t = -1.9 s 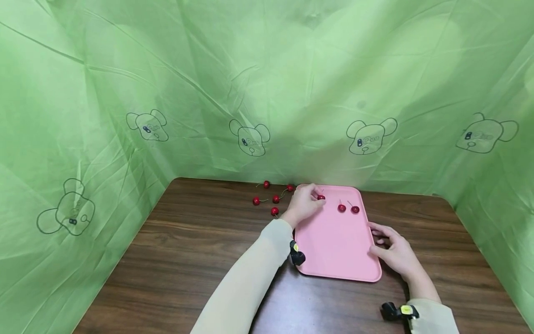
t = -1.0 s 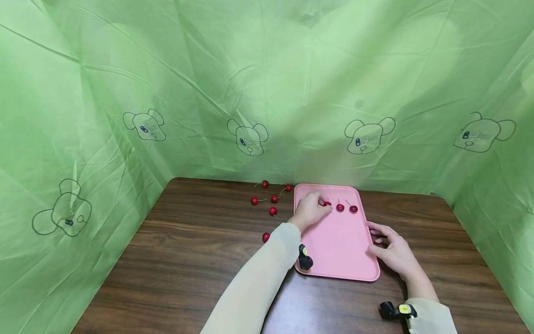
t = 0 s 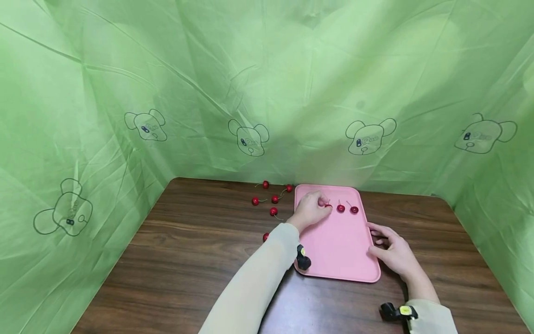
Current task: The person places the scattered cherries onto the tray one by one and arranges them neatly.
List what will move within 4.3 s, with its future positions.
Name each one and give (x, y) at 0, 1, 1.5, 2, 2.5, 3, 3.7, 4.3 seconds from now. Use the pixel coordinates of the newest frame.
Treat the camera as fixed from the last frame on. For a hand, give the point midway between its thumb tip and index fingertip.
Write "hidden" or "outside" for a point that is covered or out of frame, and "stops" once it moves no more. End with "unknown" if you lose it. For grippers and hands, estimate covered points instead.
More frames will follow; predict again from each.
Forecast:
left hand: (329, 206) (317, 196) (306, 196) (291, 199) (274, 213) (269, 226) (266, 233) (267, 239)

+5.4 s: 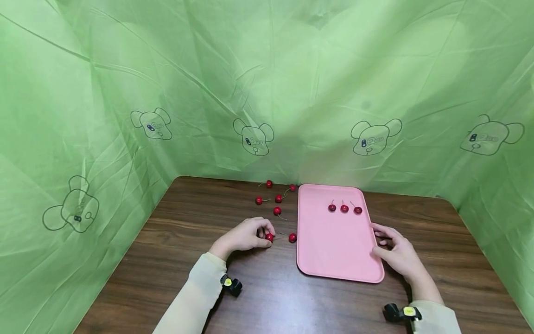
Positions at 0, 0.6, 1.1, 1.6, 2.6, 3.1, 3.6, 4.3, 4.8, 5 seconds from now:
red cherry with stem: (270, 238) (269, 236) (269, 233) (271, 227) (286, 212) (298, 204) (308, 201) (315, 203) stops
left hand: (270, 242) (269, 241) (270, 238) (272, 232) (288, 214) (300, 207) (310, 202) (318, 206) stops

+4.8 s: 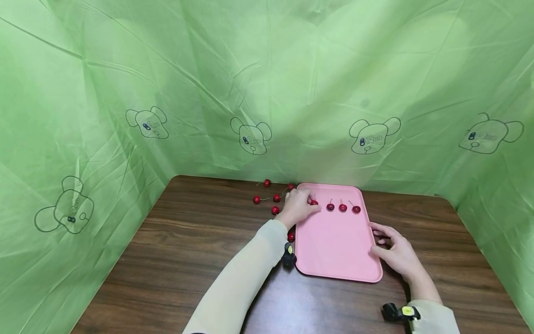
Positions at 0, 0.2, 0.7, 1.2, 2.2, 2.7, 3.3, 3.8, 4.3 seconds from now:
left hand: (317, 206) (317, 206) (317, 206) (316, 205) (311, 199) (302, 199) (279, 203) (284, 229) (287, 238)

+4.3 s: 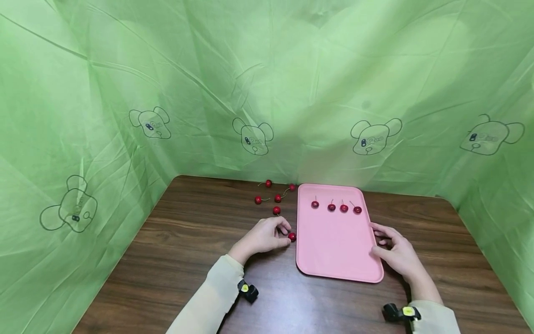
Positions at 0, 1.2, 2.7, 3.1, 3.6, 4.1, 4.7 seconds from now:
red cherry with stem: (292, 237) (292, 235) (290, 231) (290, 230) (288, 227) (294, 224) (313, 212)
left hand: (288, 238) (292, 239) (291, 235) (290, 234) (289, 230) (294, 226) (312, 215)

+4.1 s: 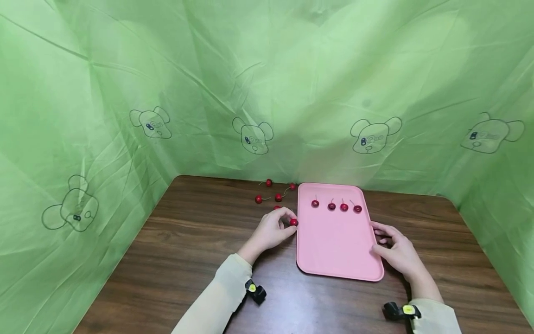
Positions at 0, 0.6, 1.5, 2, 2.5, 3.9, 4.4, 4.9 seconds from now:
red cherry with stem: (294, 223) (313, 211) (349, 209) (355, 218) (359, 224) (362, 228) stops
left hand: (294, 225) (312, 214) (350, 211) (357, 220) (361, 227) (366, 230) stops

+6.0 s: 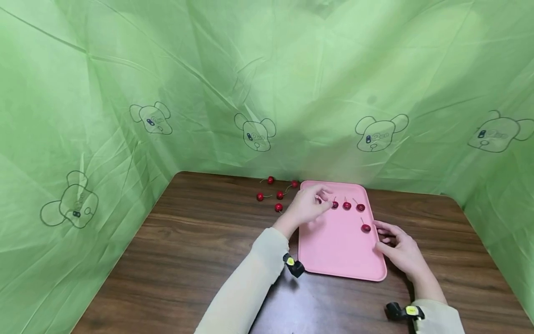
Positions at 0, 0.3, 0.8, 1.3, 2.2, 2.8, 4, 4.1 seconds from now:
left hand: (332, 199) (309, 193) (279, 192) (272, 195) (278, 203) (279, 206) (280, 210) (281, 211)

